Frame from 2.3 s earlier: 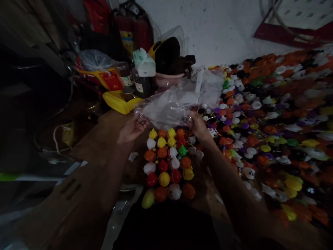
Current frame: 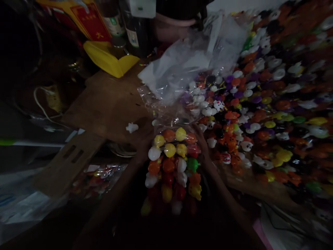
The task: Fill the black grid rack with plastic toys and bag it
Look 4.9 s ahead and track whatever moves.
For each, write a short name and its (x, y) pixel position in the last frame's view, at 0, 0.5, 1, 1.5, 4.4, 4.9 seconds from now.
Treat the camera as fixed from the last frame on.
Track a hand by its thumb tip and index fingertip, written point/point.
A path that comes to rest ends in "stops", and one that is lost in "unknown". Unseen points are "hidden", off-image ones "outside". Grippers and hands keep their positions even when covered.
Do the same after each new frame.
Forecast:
clear plastic bag: (168, 119) (169, 117) (172, 125) (170, 128) (211, 85) (165, 105)
grid rack filled with colorful toys: (172, 170) (172, 170) (175, 170) (175, 175) hidden (143, 104)
right hand: (192, 150)/(187, 129) (191, 130)/(187, 122) (190, 133)/(186, 130) (192, 147)/(186, 145) unknown

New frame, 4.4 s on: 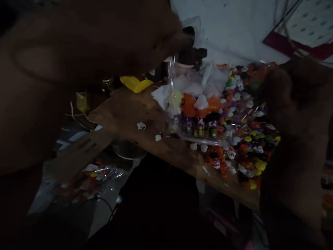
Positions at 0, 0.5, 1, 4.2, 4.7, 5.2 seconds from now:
clear plastic bag: (203, 104) (171, 112) (152, 117) (162, 130) stops
grid rack filled with colorful toys: (197, 115) (163, 103) (149, 98) (156, 112) stops
small white paper label: hidden hidden hidden hidden (181, 75) (174, 68)

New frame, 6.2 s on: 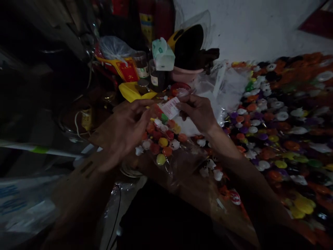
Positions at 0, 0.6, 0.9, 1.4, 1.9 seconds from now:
clear plastic bag: (166, 149) (159, 141) (158, 139) (161, 139) (164, 139)
small white paper label: (170, 108) (190, 176) (161, 151) (160, 132) (162, 138)
left hand: (153, 111)/(154, 107) (181, 170)/(185, 165) (187, 177)/(190, 171) (187, 177)/(190, 173) (179, 180)/(182, 176)
right hand: (174, 103)/(177, 107) (195, 174)/(193, 175) (170, 147)/(174, 158) (161, 148)/(162, 149) (171, 158)/(171, 164)

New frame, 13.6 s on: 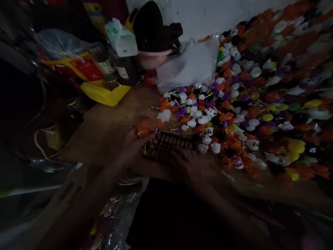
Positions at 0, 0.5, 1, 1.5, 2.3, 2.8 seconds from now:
black grid rack: (169, 148) (181, 153) (172, 147) (177, 154) (177, 150) (175, 151)
orange pumpkin toy: (144, 129) (172, 142) (170, 136) (178, 145) (175, 141) (175, 141)
small white plastic toy: hidden (196, 131) (189, 141) (182, 153) (183, 148) (183, 148)
left hand: (159, 135)/(153, 132) (187, 149)/(178, 143) (180, 141)/(173, 135) (174, 137)/(179, 136) (168, 142)/(167, 130) (151, 162)/(146, 153)
right hand: (175, 158)/(170, 151) (191, 144)/(191, 146) (173, 152)/(169, 154) (181, 160)/(180, 158) (185, 155)/(182, 156) (159, 154)/(159, 152)

